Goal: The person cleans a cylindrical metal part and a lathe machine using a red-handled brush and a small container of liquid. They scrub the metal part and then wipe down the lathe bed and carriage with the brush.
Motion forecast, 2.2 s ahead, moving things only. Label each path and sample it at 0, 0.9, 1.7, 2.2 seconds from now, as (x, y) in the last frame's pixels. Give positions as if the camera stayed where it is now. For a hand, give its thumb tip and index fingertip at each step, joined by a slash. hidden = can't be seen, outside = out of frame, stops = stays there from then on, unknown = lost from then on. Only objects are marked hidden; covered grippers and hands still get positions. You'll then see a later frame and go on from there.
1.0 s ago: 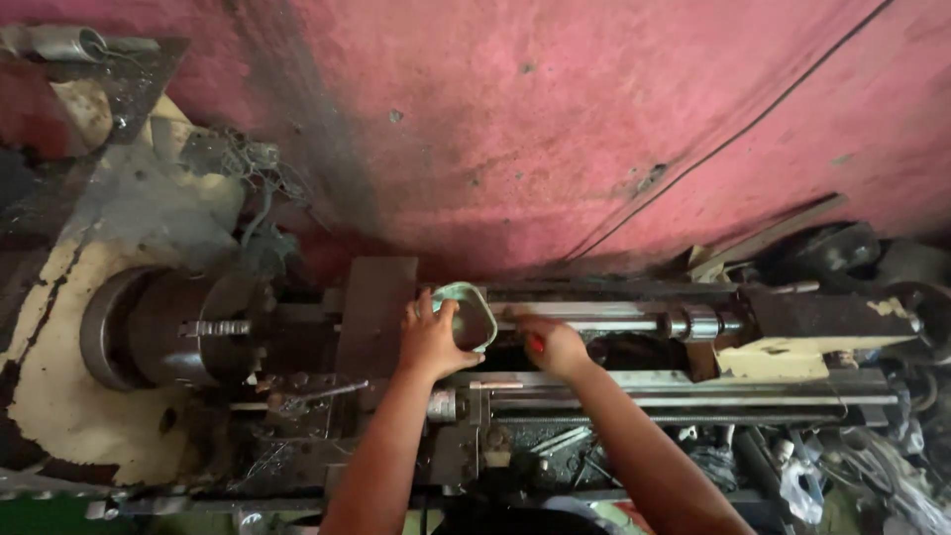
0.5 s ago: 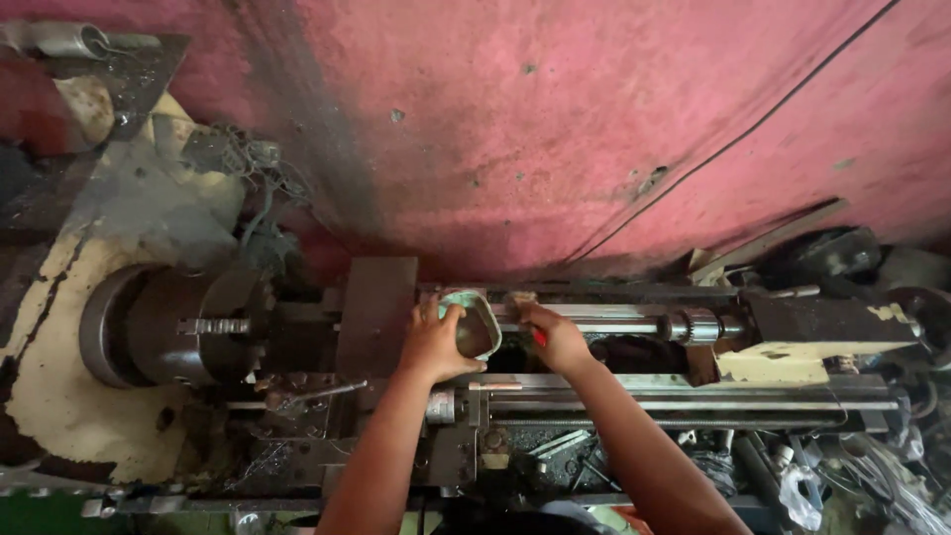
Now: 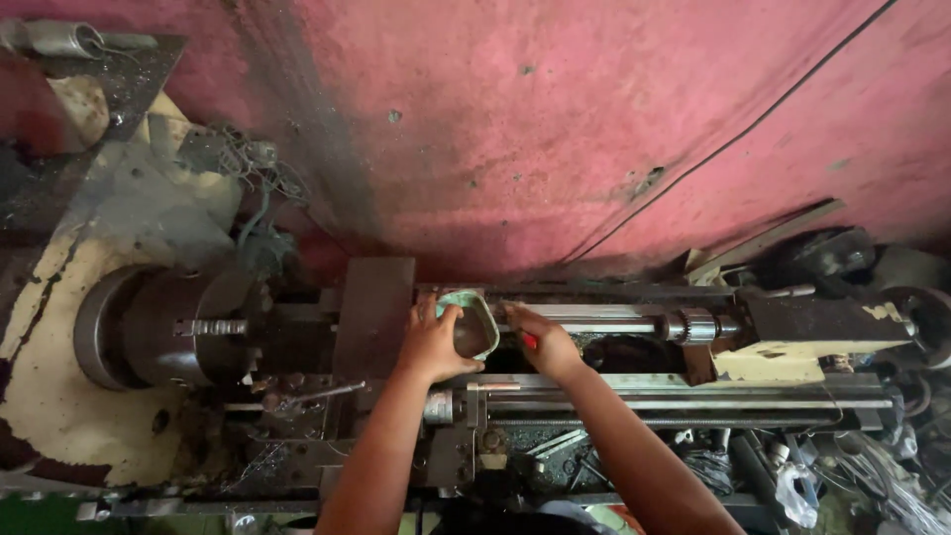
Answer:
red-handled brush: (522, 328) (511, 329) (507, 342) (510, 332)
right hand: (515, 333)/(503, 324) (507, 339)/(495, 321) (506, 356)/(498, 343) (509, 342)/(501, 329)

